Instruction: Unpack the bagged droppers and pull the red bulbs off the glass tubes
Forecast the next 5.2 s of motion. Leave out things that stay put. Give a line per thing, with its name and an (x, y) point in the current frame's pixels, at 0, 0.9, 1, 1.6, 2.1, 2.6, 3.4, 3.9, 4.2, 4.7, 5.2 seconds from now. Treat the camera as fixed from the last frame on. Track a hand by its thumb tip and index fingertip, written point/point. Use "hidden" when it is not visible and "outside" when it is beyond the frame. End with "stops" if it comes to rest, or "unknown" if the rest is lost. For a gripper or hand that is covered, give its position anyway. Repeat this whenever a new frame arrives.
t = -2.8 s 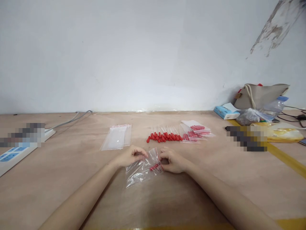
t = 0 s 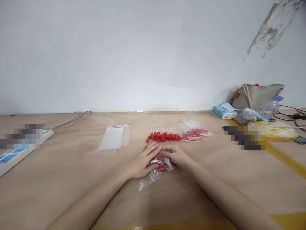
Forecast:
clear zip bag: (153, 171) (149, 171) (149, 171) (150, 175) (151, 172) (152, 166) (152, 164) (153, 162) (154, 161) (150, 164) (149, 166)
bunch of red-bulb droppers: hidden hidden hidden hidden hidden hidden hidden (159, 157) (162, 155) (177, 131) (145, 133)
left hand: (159, 166)/(162, 148) (159, 161)/(164, 157) (159, 161)/(164, 157) (157, 159)/(156, 161) (154, 156)/(158, 159) (154, 174)/(158, 152) (155, 170)/(158, 150) (154, 169)/(157, 149) (153, 169)/(156, 150) (150, 166)/(153, 148) (133, 127)/(142, 129)
right hand: (161, 152)/(160, 152) (158, 165)/(163, 155) (158, 166)/(162, 155) (157, 159)/(160, 160) (162, 158)/(162, 156) (161, 167)/(160, 160) (158, 162)/(159, 157) (160, 155)/(160, 154) (165, 149)/(167, 150) (184, 127)/(183, 126) (144, 136)/(142, 135)

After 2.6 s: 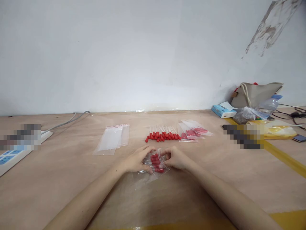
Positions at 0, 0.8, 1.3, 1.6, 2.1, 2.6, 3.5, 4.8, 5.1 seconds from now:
bunch of red-bulb droppers: hidden hidden (157, 157) (161, 155) (176, 130) (144, 133) (151, 134) hidden hidden
bunch of red-bulb droppers: hidden hidden hidden hidden (151, 166) (151, 166) (151, 166) (159, 160) (157, 160)
left hand: (153, 174)/(157, 152) (154, 170)/(157, 149) (153, 169)/(155, 149) (152, 169)/(155, 149) (148, 166)/(152, 148) (131, 127)/(141, 129) (148, 148)/(150, 137) (153, 176)/(157, 151) (153, 177)/(156, 150)
right hand: (160, 167)/(158, 159) (157, 162)/(158, 156) (158, 155)/(158, 153) (163, 149)/(166, 149) (183, 127)/(182, 126) (143, 136)/(141, 135) (165, 160)/(162, 159) (168, 165)/(163, 153) (166, 162)/(163, 158)

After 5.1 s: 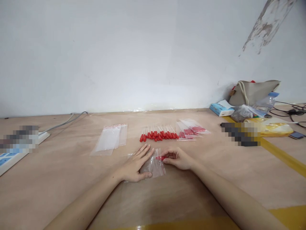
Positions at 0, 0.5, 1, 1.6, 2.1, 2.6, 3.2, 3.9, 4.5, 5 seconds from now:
clear zip bag: (147, 166) (145, 167) (139, 171) (110, 139) stops
clear zip bag: (194, 127) (194, 127) (194, 127) (194, 127) (192, 128) (186, 129) (176, 132) (150, 177) stops
bunch of red-bulb droppers: (155, 159) (180, 125) (150, 133) hidden hidden hidden hidden hidden hidden hidden
left hand: (151, 176)/(154, 150) (150, 167)/(152, 151) (139, 156)/(134, 156) (121, 136)/(119, 132) (151, 138)/(151, 131) (148, 141)/(146, 130) (147, 142)/(144, 128) (159, 155)/(164, 151) (161, 159)/(165, 161) (160, 158)/(161, 160)
right hand: (164, 161)/(161, 158) (188, 128)/(186, 125) (150, 134)/(146, 135) (150, 137)/(151, 132) (196, 126)/(199, 127) unknown

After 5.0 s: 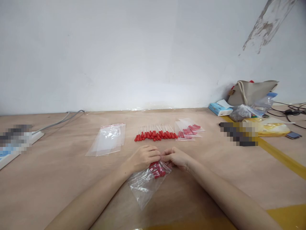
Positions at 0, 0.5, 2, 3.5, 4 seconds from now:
clear zip bag: (149, 180) (148, 172) stops
glass dropper with red bulb: hidden hidden (152, 161) (175, 132) (174, 133)
left hand: (158, 158)/(159, 161) (154, 152)/(158, 155) (152, 168)/(155, 153) (152, 168)/(154, 154) (150, 176)/(155, 155)
right hand: (159, 160)/(162, 160) (160, 156)/(161, 153) (158, 162)/(157, 162) (176, 136)/(174, 132) (162, 170)/(157, 166)

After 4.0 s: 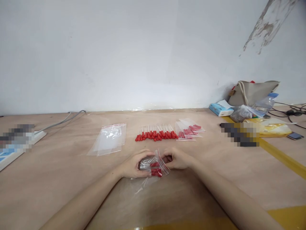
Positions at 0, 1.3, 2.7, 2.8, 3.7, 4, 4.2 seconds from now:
bunch of red-bulb droppers: (151, 168) (152, 164) (175, 132) (173, 129) (135, 133) stops
left hand: (151, 176)/(156, 154) (152, 177)/(156, 152) (154, 168)/(157, 159) (154, 151)/(158, 151) (143, 132)/(137, 134) (144, 132)/(137, 133) (139, 131)/(134, 134)
right hand: (163, 169)/(158, 165) (162, 165)/(157, 162) (182, 132)/(181, 129) (177, 132)/(177, 128) (167, 154)/(162, 153) stops

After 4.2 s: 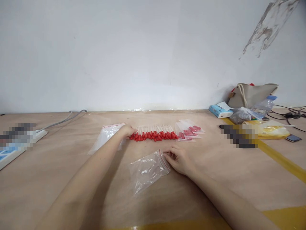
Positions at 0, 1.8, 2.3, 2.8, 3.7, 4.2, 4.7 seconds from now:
clear zip bag: (149, 171) (107, 139) (99, 144) (96, 145) stops
clear zip bag: (191, 127) (191, 128) (190, 128) (189, 129) (190, 128) (158, 148) (144, 166)
left hand: (139, 131)/(135, 134) (105, 129)/(99, 129) (123, 137)/(115, 129) (125, 131)/(120, 125) unknown
right hand: (167, 155)/(163, 153) (201, 130)/(203, 130) unknown

